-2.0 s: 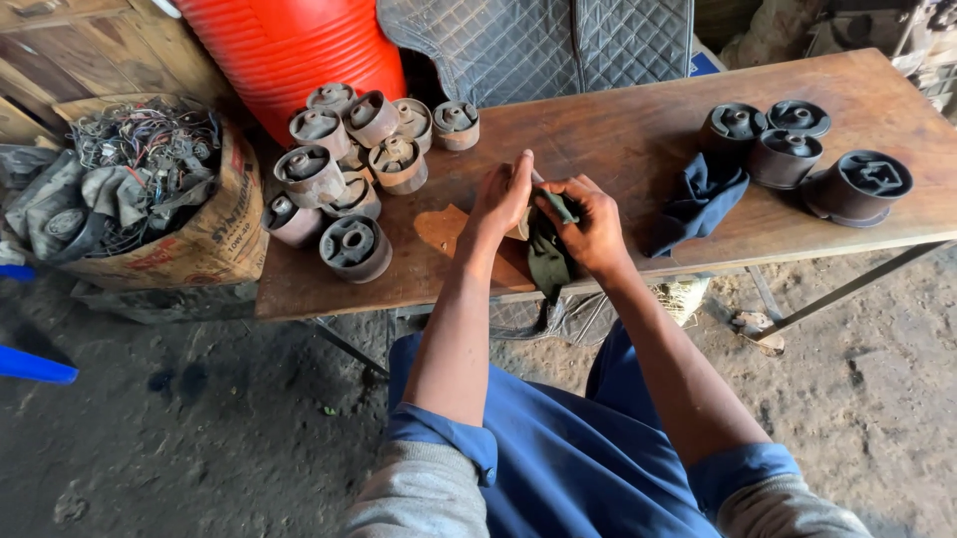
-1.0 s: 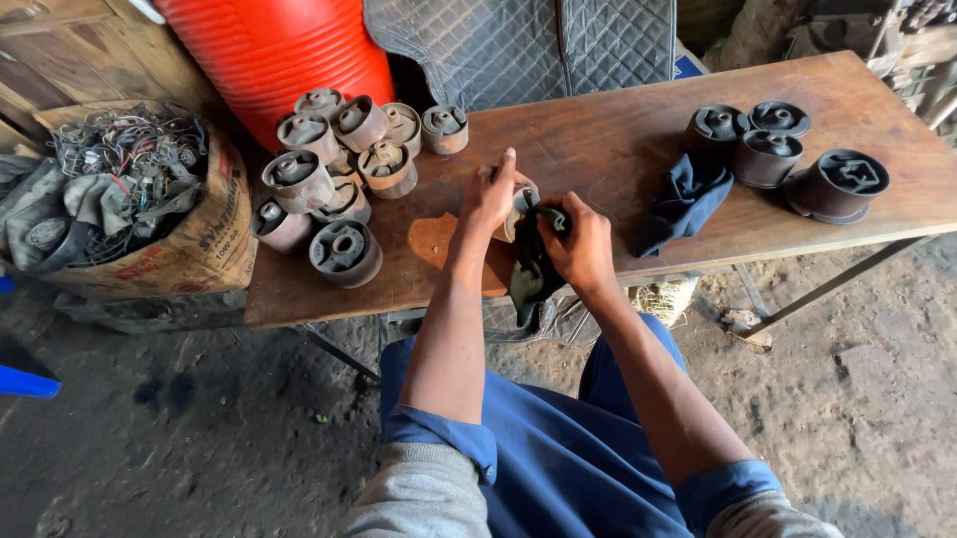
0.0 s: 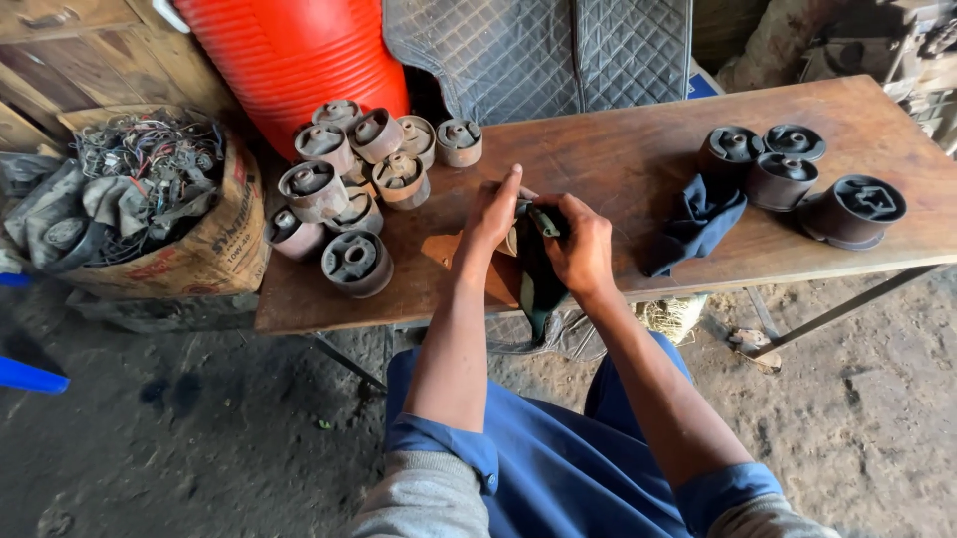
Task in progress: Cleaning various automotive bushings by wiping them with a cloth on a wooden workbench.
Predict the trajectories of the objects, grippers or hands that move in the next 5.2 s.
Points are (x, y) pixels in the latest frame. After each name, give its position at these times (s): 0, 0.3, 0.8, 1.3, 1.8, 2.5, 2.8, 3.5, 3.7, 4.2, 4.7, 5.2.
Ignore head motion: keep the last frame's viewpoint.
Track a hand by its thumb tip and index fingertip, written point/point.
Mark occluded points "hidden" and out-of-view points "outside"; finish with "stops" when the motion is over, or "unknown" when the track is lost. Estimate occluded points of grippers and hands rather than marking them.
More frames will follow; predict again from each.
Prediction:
dark green cloth: (538, 273) (540, 276) (536, 269) (532, 284) (536, 275) (538, 272) (532, 276) (538, 273) (559, 259) (525, 276) (538, 291) (537, 279)
left hand: (522, 165)/(539, 197) (524, 161)/(544, 202) (522, 155)/(546, 196) (517, 153)/(553, 203) (517, 151)/(549, 200) (533, 150)/(531, 197) stops
right hand: (538, 224)/(536, 202) (547, 239)/(541, 212) (541, 234)/(533, 197) (525, 233)/(534, 210) (525, 256)/(518, 226) (538, 212)/(559, 210) (526, 218)/(531, 205) (546, 226)/(551, 202) (575, 206)/(591, 199) (526, 236)/(532, 220) (538, 255)/(537, 238) (523, 214)/(531, 203)

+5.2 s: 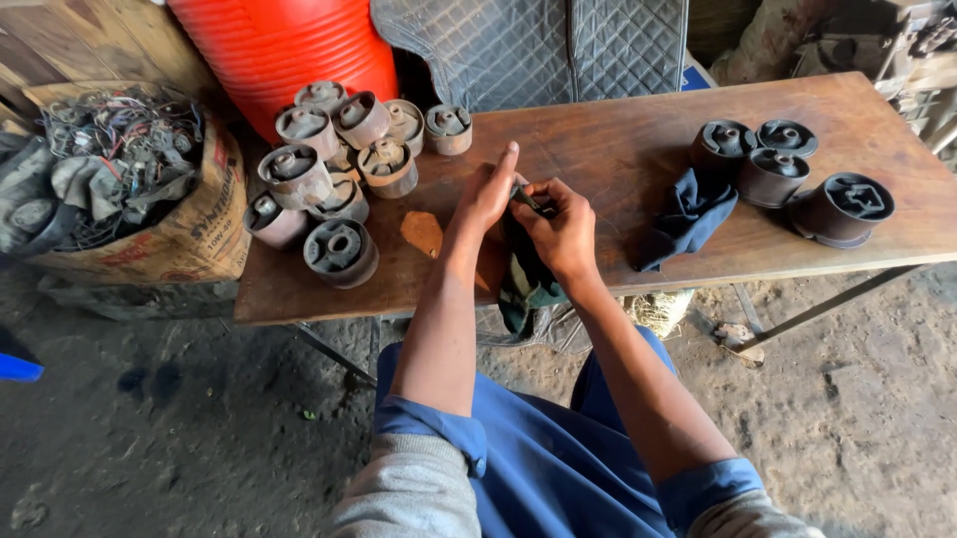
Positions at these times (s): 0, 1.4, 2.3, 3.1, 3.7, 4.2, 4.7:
dark green cloth: (526, 275) (532, 276) (535, 277) (527, 281) (525, 299) (534, 296) (532, 294)
right hand: (514, 208)/(522, 196) (532, 222)/(519, 210) (539, 216)/(541, 205) (535, 226)/(539, 221) (519, 244)/(512, 233) (531, 245)/(518, 231) (527, 244)/(527, 230)

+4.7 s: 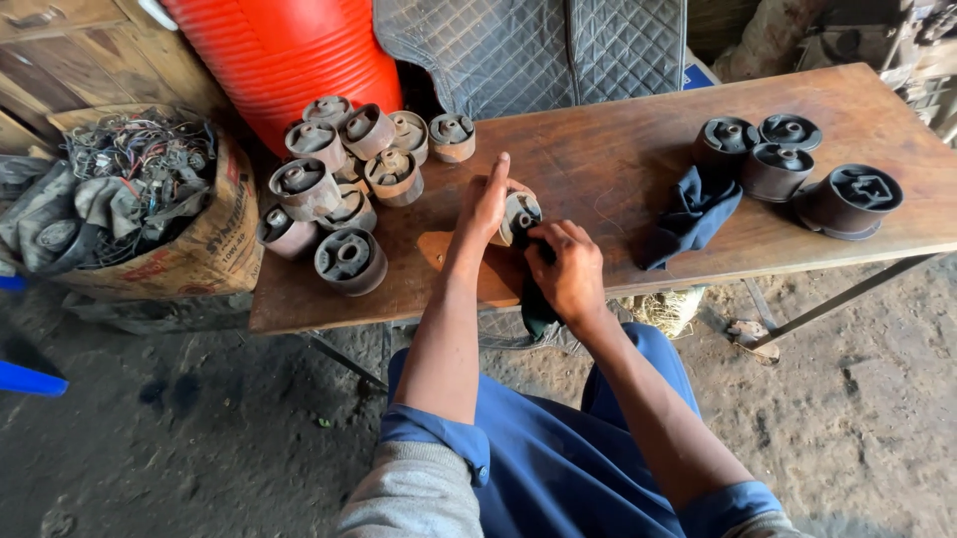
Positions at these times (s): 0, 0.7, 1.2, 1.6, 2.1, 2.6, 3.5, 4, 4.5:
dark green cloth: (538, 297) (523, 293) (530, 318) (520, 294) (527, 307) (551, 315) (529, 310) (540, 320) (546, 302)
right hand: (532, 248)/(531, 234) (516, 221)/(515, 208) (531, 249)/(524, 239) (521, 209)/(525, 197) (515, 227)/(513, 215) (527, 246)/(515, 228) (511, 227)/(512, 213) (546, 261)/(532, 246) (572, 242)/(566, 228)

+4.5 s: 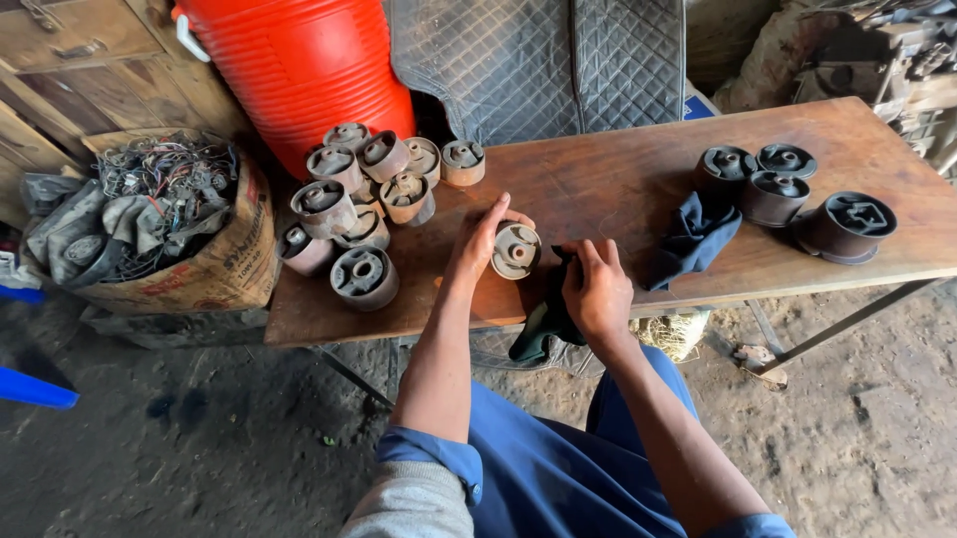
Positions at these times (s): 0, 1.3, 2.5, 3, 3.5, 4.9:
small rusty metal bushing: (514, 250) (520, 244) (531, 239) (529, 235) (525, 242) (518, 227)
dark green cloth: (546, 317) (585, 279) (586, 197) stops
navy blue cloth: (692, 239) (692, 239) (695, 223) (605, 228) (572, 253) (534, 238)
left hand: (508, 196)/(534, 226) (515, 186)/(530, 215) (553, 275)/(517, 205) (557, 260)/(527, 212) (512, 206)/(524, 211) (510, 190)/(530, 207)
right hand: (573, 263)/(567, 250) (617, 217)/(615, 203) (670, 249)/(680, 239) (617, 211)/(631, 210) (555, 255)/(571, 229) (535, 221)/(537, 212)

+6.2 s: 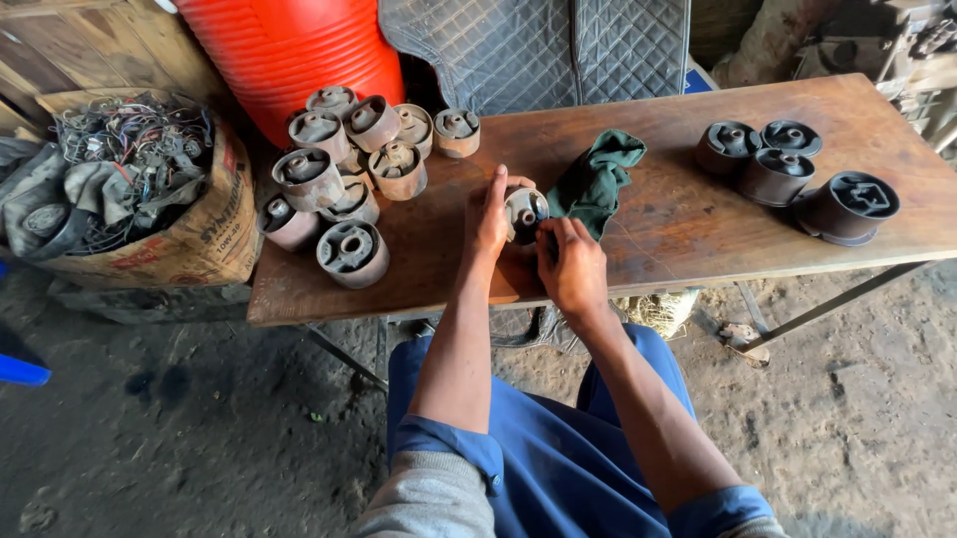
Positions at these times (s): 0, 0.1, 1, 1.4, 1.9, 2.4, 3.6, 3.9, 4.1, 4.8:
navy blue cloth: (544, 244) (542, 239) (535, 232) (539, 237) (543, 239) (529, 219) (544, 238) (538, 242) (539, 245) (531, 260)
right hand: (540, 238)/(542, 229) (543, 231)/(544, 225) (533, 224)/(527, 207) (536, 228)/(528, 211) (539, 234)/(538, 221) (529, 199)/(526, 192) (541, 234)/(545, 226) (531, 235)/(532, 232) (530, 240)/(532, 235) (525, 255)/(522, 236)

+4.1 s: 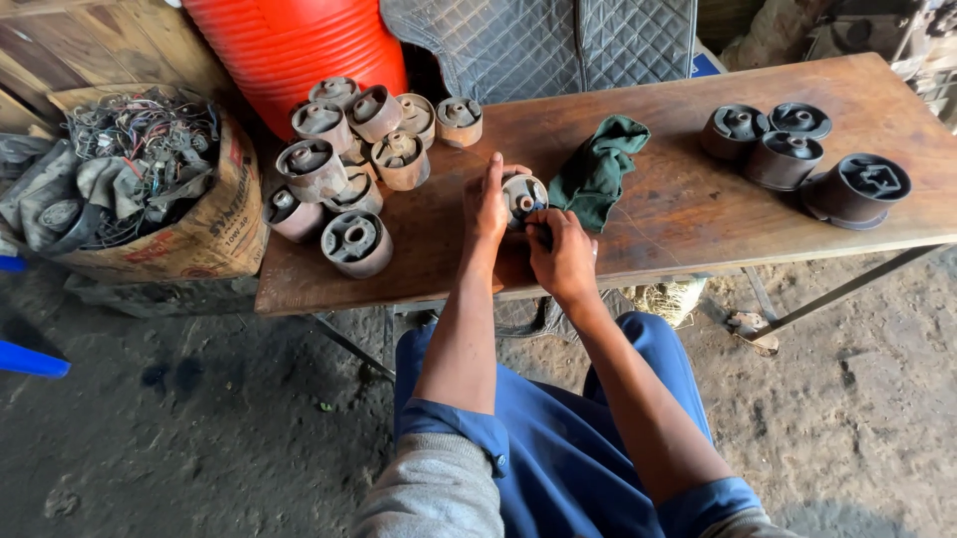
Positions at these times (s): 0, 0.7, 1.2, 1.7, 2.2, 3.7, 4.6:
navy blue cloth: (540, 235) (531, 250) (529, 244) (540, 226) (539, 240) (527, 235) (520, 211)
right hand: (530, 229)/(532, 224) (525, 245)/(522, 225) (525, 248)/(535, 212) (547, 218)/(550, 209) (539, 228)/(530, 217) (529, 232)/(525, 226) (515, 217)/(513, 209)

